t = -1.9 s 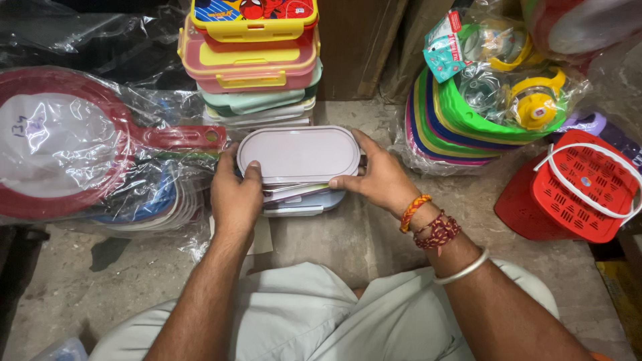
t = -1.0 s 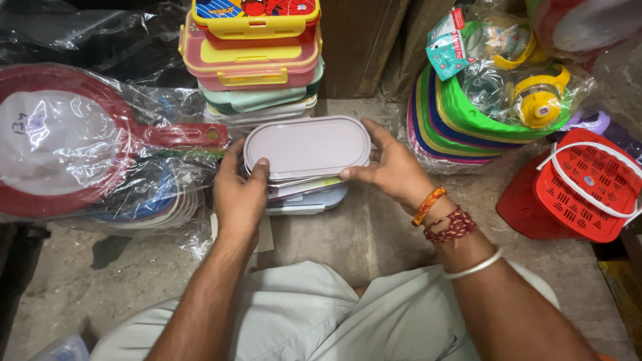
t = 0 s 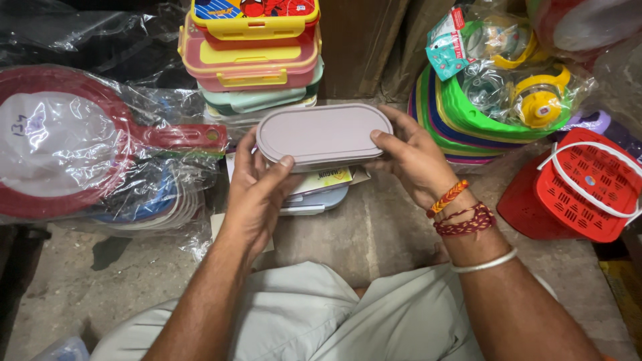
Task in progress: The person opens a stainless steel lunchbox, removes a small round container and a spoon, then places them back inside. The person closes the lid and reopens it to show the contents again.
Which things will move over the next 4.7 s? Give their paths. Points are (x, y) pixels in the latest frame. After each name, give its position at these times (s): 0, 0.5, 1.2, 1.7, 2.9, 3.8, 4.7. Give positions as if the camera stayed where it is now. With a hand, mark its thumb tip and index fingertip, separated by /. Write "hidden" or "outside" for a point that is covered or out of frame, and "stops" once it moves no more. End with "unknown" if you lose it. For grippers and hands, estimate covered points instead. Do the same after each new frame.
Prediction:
oval mauve lunchbox lid: (324, 134) (319, 141) (320, 146) (307, 152) (319, 150) (308, 136) (310, 163)
left hand: (288, 162)/(263, 127) (281, 147)/(264, 116) (266, 145)/(266, 131) (257, 160)/(243, 144) (284, 160)/(302, 141) (267, 145)/(292, 127) (308, 162)/(308, 145)
right hand: (375, 133)/(376, 110) (364, 149)/(364, 119) (359, 146)/(369, 110) (349, 147)/(353, 118) (362, 127)/(371, 97) (311, 181)/(312, 141) (333, 147)/(334, 160)

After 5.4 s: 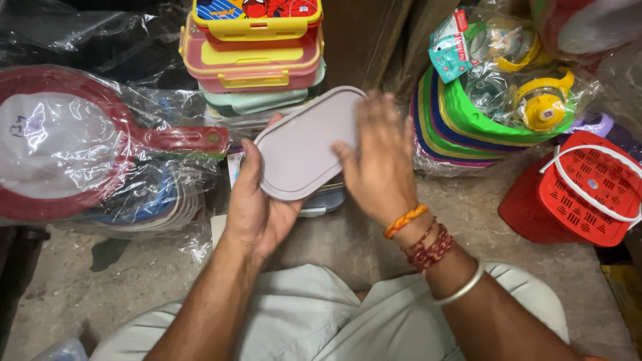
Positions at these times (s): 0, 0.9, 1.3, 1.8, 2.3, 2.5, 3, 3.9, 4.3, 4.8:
oval mauve lunchbox lid: (311, 142) (330, 148) (316, 148) (297, 133) (295, 126) (302, 132) (296, 128) (309, 155) (318, 139) (324, 112)
left hand: (242, 140)/(282, 115) (254, 142)/(296, 124) (249, 137)/(297, 115) (222, 131)/(267, 104) (224, 128)/(268, 105) (237, 131)/(275, 109) (228, 129)/(267, 111) (265, 143)/(302, 139) (242, 135)/(295, 131) (224, 127)/(258, 109)
right hand: (334, 148)/(366, 100) (277, 223)/(279, 155) (330, 146)/(346, 105) (307, 185)/(321, 159) (394, 122)/(416, 81) (353, 150)/(366, 103) (372, 148)/(405, 93) (334, 146)/(358, 93) (289, 221)/(304, 138) (393, 133)/(385, 115)

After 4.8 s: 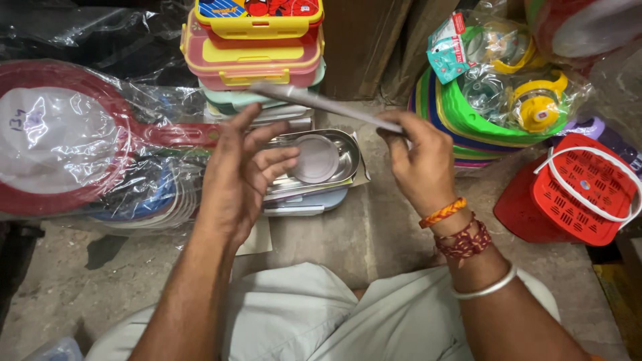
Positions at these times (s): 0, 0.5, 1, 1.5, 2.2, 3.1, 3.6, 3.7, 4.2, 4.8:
oval mauve lunchbox lid: (329, 107) (370, 89) (364, 159) (352, 187) stops
small round steel container: (315, 162) (315, 162) (315, 162) (315, 162) (307, 150) (291, 170) (289, 167) (286, 166) (291, 162) (281, 146)
small round mauve lid: (314, 158) (314, 158) (314, 158) (314, 158) (307, 145) (290, 166) (288, 163) (286, 162) (291, 157) (281, 134)
left hand: (224, 126)/(258, 109) (294, 155)/(289, 146) (299, 168)/(291, 154) (287, 169)/(286, 145) (281, 166)/(276, 139) (245, 139)/(306, 135) (243, 141)/(297, 133) (240, 142)/(293, 133) (247, 138)/(299, 130) (255, 137)/(273, 108)
right hand: (391, 134)/(384, 116) (407, 129)/(419, 125) (370, 174)/(381, 168) (378, 137)/(378, 127) (336, 160)/(336, 138) (271, 214)/(284, 138) (277, 205)/(286, 147) (278, 202)/(297, 154) (281, 193)/(302, 139) (291, 168)/(280, 131)

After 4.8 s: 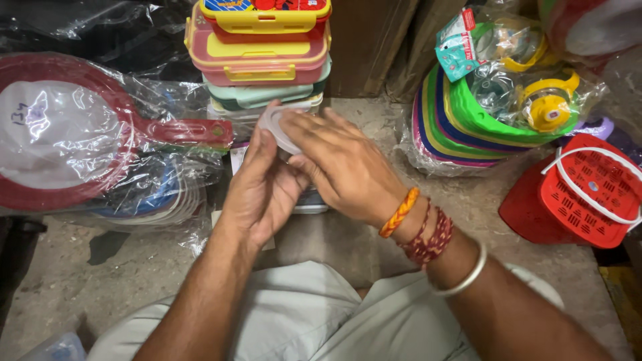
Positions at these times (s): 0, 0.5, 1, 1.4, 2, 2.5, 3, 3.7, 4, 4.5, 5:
small round steel container: (286, 140) (294, 153) (285, 147) (300, 144) (303, 143) (293, 149) (311, 136) (318, 134) (314, 119) (312, 119) (306, 129)
small round mauve lid: (286, 128) (295, 142) (286, 128) (302, 134) (306, 134) (297, 132) (303, 128) (309, 127) (306, 112) (302, 112) (296, 119)
left hand: (260, 130)/(278, 101) (265, 134)/(301, 119) (245, 127)/(293, 112) (268, 138)/(294, 118) (277, 143)/(295, 115) (253, 140)/(289, 113) (311, 163)/(302, 130) (308, 166)/(306, 124) (311, 146)/(305, 108) (319, 151)/(304, 111) (277, 130)/(305, 117)
right hand: (297, 163)/(286, 125) (300, 171)/(285, 128) (320, 157)/(303, 131) (289, 204)/(286, 130) (303, 168)/(287, 126) (324, 150)/(312, 135) (317, 160)/(315, 136) (308, 159)/(337, 110) (302, 150)/(336, 94) (295, 148)/(330, 88) (305, 176)/(292, 132)

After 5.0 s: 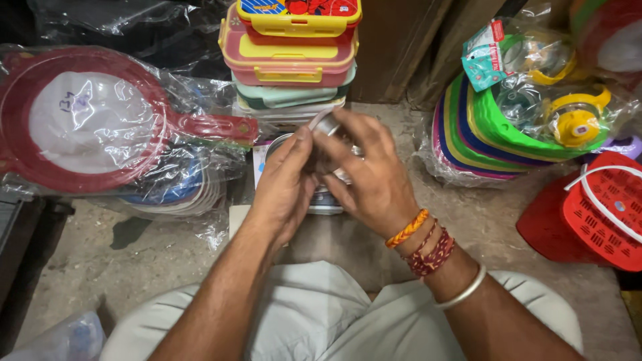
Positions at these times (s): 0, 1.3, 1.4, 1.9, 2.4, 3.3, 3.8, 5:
small round steel container: (330, 130) (320, 141) (320, 142) (323, 141) (322, 142) (297, 149) (306, 152) (317, 141)
small round mauve lid: (320, 120) (325, 131) (328, 134) (330, 133) (329, 130) (349, 161) stops
left hand: (302, 130)/(328, 119) (308, 140)/(309, 116) (317, 145)/(306, 114) (325, 148)/(310, 115) (330, 154)/(313, 118) (261, 135)/(305, 125) (270, 137)/(309, 136) (286, 128)/(313, 111)
right hand: (326, 176)/(318, 132) (334, 165)/(345, 131) (335, 161)/(340, 132) (341, 152)/(341, 134) (354, 146)/(350, 138) (367, 151)/(367, 131) (317, 194)/(317, 158) (316, 172)/(315, 162)

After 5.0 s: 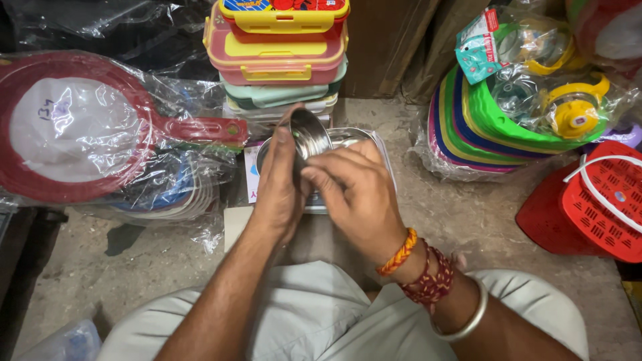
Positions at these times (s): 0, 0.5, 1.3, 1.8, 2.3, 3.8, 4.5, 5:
small round steel container: (308, 141) (307, 150) (300, 163) (302, 157) (325, 155) (319, 148) (301, 134) (285, 139)
small round mauve lid: (342, 161) (342, 161) (342, 161) (342, 161) (342, 161) (342, 161) (342, 161) (330, 166)
left hand: (275, 130)/(304, 111) (270, 129)/(309, 119) (259, 119)/(325, 138) (265, 122)/(320, 130) (287, 131)/(306, 128) (284, 142)/(302, 134) (277, 130)/(292, 125) (250, 131)/(280, 122)
right hand: (308, 174)/(307, 164) (302, 196)/(300, 175) (312, 214)/(303, 197) (300, 199)/(308, 167) (354, 148)/(343, 139) (327, 168)/(342, 114) (339, 149)/(339, 125) (337, 188)/(340, 172)

